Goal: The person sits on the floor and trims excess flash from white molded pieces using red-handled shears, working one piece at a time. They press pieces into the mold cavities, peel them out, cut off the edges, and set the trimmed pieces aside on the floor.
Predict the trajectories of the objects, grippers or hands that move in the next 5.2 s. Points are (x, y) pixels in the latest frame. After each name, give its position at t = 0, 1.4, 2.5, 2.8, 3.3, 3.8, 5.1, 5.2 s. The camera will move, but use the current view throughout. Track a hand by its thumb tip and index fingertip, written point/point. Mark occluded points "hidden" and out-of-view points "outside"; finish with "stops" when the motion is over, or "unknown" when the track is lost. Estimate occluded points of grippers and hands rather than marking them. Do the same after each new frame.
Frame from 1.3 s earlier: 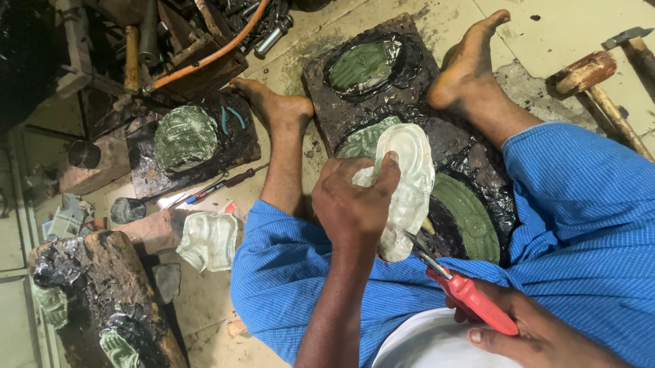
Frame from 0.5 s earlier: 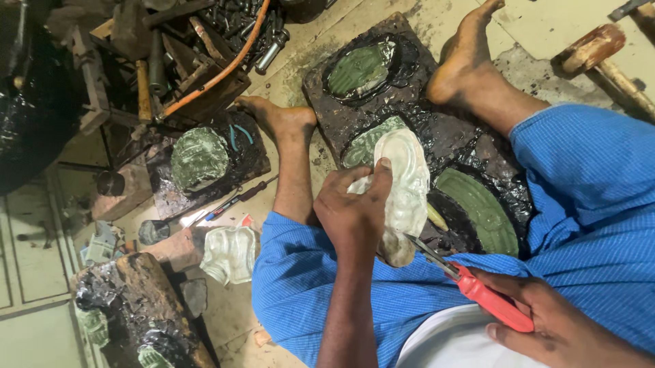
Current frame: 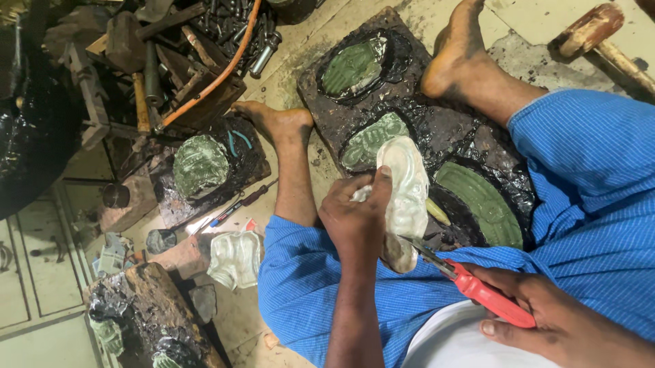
white embossed molded piece: (403, 200) (401, 203) (330, 265) (348, 264) (354, 258) (361, 250) (372, 247) (375, 244)
red-handled shears: (471, 284) (464, 280) (506, 231) stops
left hand: (385, 172)/(372, 178) (382, 174)/(383, 179) (301, 249)/(317, 245) (322, 247)/(332, 240) (329, 243)/(338, 236) (338, 235)/(343, 231) (354, 233)/(356, 231) (357, 230)/(358, 229)
right hand: (483, 332)/(466, 275) (486, 330)/(467, 290) (458, 223)/(454, 217) (467, 217)/(469, 216) (479, 213)/(481, 209) (476, 214)/(469, 211) (515, 52)/(515, 53) outside

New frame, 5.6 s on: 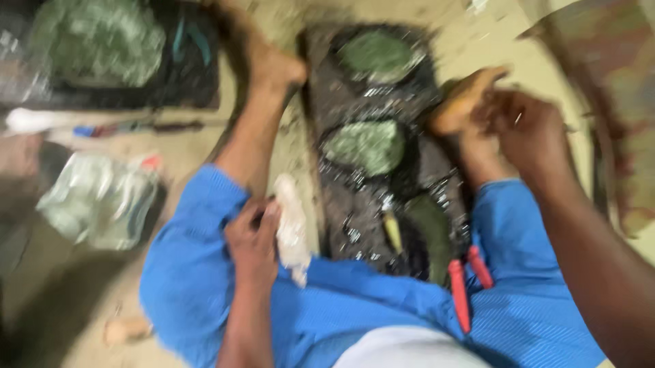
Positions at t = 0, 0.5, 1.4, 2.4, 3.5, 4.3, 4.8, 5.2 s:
white embossed molded piece: (292, 229) (294, 219) (283, 226) (284, 196) (346, 152) (318, 153) (316, 154) (341, 157)
small metal-headed hammer: (563, 175) (563, 175) (563, 175) (563, 175) (563, 175) (563, 175) (552, 178) (602, 149)
left hand: (276, 208)/(279, 208) (277, 200)/(279, 198) (268, 206)/(271, 207) (259, 203)/(259, 188) (355, 183)/(337, 123) (321, 183)/(287, 136) (323, 184)/(285, 148) (347, 186)/(309, 142)
right hand: (496, 117)/(486, 100) (372, 248)/(377, 250) (407, 170)/(407, 164) (516, 199)/(516, 198) (494, 188)/(491, 186) (548, 220)/(553, 214) (526, 221)/(535, 201) (427, 100)/(437, 63)

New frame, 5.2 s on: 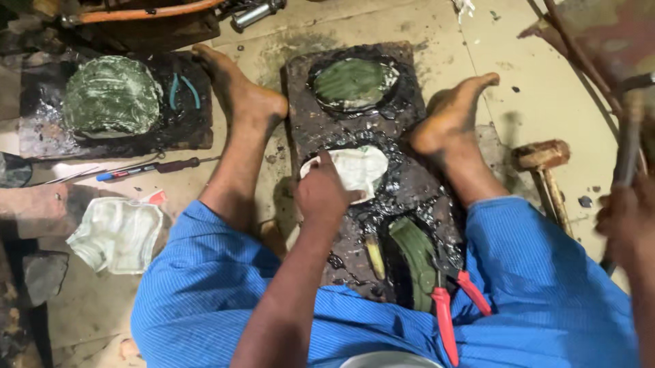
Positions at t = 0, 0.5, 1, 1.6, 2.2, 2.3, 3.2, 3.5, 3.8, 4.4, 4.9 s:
white embossed molded piece: (354, 171) (379, 169) (379, 164) (386, 164) (380, 165) (382, 164) (381, 162) (372, 164) (374, 163) (370, 163) (361, 157)
small metal-headed hammer: (627, 148) (434, 165) (416, 176) (415, 160) (411, 177) (414, 167) (394, 143) (379, 173) (386, 166) (385, 167) (621, 180)
left hand: (361, 199)/(322, 158) (386, 195)/(349, 154) (383, 195)/(355, 158) (387, 188)/(357, 155) (385, 193)/(357, 154) (377, 180)/(357, 149) (375, 175)/(336, 131) (389, 188)/(332, 138) (386, 191)/(332, 143) (384, 185)/(330, 139) (374, 180)/(326, 130)
right hand: (433, 108)/(441, 70) (443, 224)/(445, 193) (431, 216)/(437, 189) (436, 213)/(436, 187) (437, 221)/(435, 194) (437, 215)/(435, 189) (418, 202)/(415, 178) (413, 206)/(410, 180) (417, 206)/(415, 182) (418, 206)/(415, 182) (434, 97)/(441, 91)

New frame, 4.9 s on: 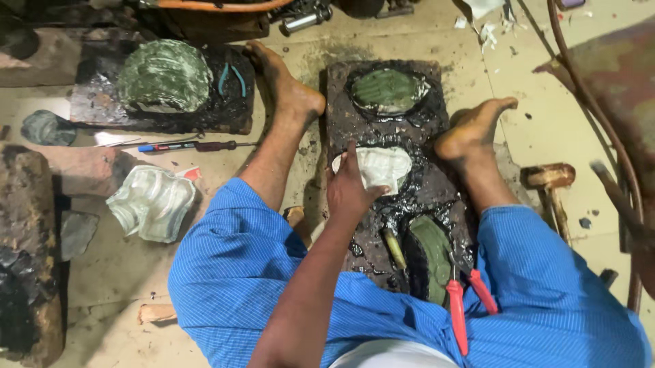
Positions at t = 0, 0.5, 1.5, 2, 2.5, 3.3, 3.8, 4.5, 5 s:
white embossed molded piece: (377, 168) (371, 166) (376, 168) (374, 123) (368, 169) (371, 172) (374, 171) (371, 165) (374, 171)
small metal-headed hammer: (620, 204) (595, 251) stops
left hand: (388, 190)/(348, 138) (321, 185)/(318, 173) (342, 159)/(335, 160) (324, 125)/(320, 122) (333, 165)/(321, 146) (360, 202)/(369, 159) (356, 205)/(367, 173) (346, 193)/(365, 163) (324, 220)/(312, 193)
right hand: (449, 120)/(456, 116) (448, 116)/(454, 113) (453, 117)/(458, 116) (453, 118)/(458, 117) (453, 118)/(458, 118) (451, 117)/(454, 119) (449, 114)/(451, 117) (563, 249)/(563, 250) (529, 267)/(540, 252)

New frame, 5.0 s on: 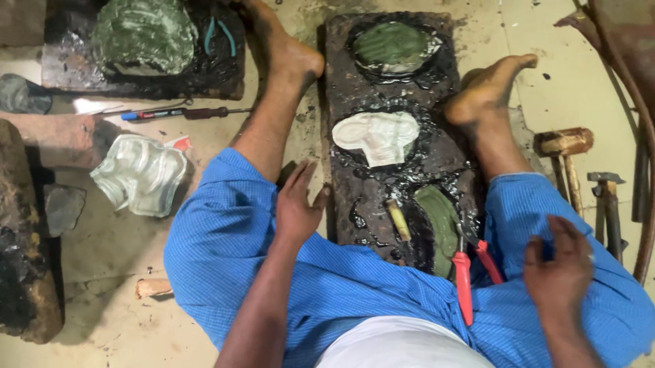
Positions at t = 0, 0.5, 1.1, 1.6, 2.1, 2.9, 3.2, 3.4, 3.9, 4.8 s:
red-handled shears: (472, 262) (472, 262) (472, 262) (456, 267) (466, 266) (603, 321) (589, 344) hidden hidden hidden
small metal-headed hammer: (611, 217) (611, 217) (611, 217) (611, 217) (611, 217) (611, 217) (611, 217) (643, 194) (408, 199) (402, 200)
left hand: (325, 191)/(313, 162) (343, 192)/(330, 161) (366, 177)/(382, 124) (352, 156)/(366, 112) (362, 178)/(370, 130) (343, 176)/(343, 136) (349, 172)/(345, 136) (349, 175)/(353, 134) (358, 171)/(371, 132) (360, 173)/(375, 133)
right hand: (537, 237)/(550, 221) (457, 276)/(507, 232) (431, 282)/(471, 233) (420, 283)/(456, 234) (440, 275)/(466, 234) (584, 315)/(596, 315) (554, 229)/(566, 217) (504, 174)/(516, 151) (394, 255)/(413, 227) (395, 254)/(411, 225)

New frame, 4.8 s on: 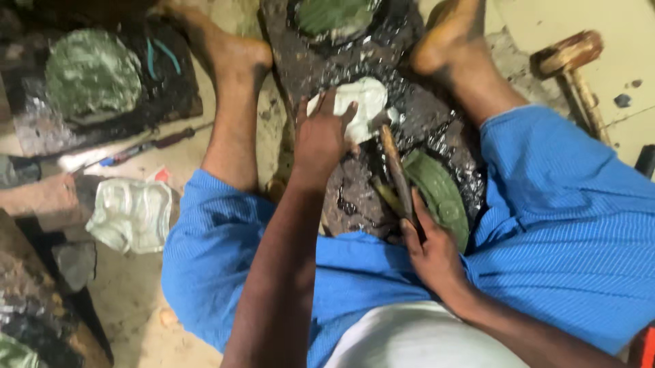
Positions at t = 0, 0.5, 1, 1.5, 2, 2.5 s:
white embossed molded piece: (356, 106) (358, 106) (359, 105) (363, 103) (366, 98) (376, 96)
small metal-headed hammer: (395, 169) (402, 165) (408, 167) (404, 167) (398, 172) (401, 172)
left hand: (352, 149)/(356, 103) (357, 153)/(359, 104) (356, 151)/(357, 104) (361, 150)/(362, 100) (365, 140)/(372, 103) (373, 125)/(383, 98)
right hand: (406, 225)/(417, 190) (409, 222)/(422, 190) (409, 220)/(421, 189) (411, 224)/(422, 189) (416, 227)/(423, 191) (426, 228)/(430, 192)

